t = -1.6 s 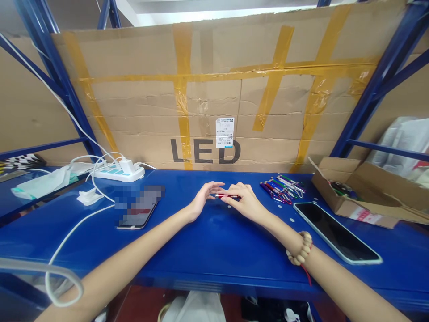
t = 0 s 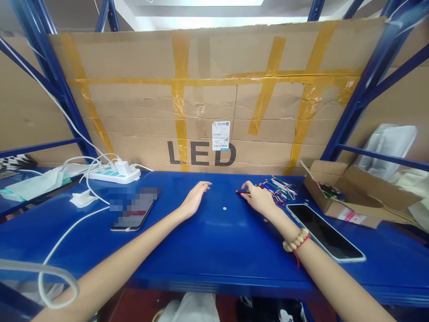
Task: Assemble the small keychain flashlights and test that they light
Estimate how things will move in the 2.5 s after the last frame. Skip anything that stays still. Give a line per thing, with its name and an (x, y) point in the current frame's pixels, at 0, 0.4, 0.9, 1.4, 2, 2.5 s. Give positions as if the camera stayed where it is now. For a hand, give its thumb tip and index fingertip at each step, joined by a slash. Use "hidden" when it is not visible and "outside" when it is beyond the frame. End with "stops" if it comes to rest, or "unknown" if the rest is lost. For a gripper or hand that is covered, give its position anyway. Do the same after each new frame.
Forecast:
red keychain flashlight: (243, 191) (257, 190) stops
left hand: (205, 184)/(212, 185) (203, 193)/(203, 189) (204, 205)/(205, 202) (119, 216)/(128, 203) (124, 218)/(131, 204) (126, 220)/(132, 205)
right hand: (243, 192)/(241, 189) (256, 192)/(253, 190) (233, 199)/(231, 200) stops

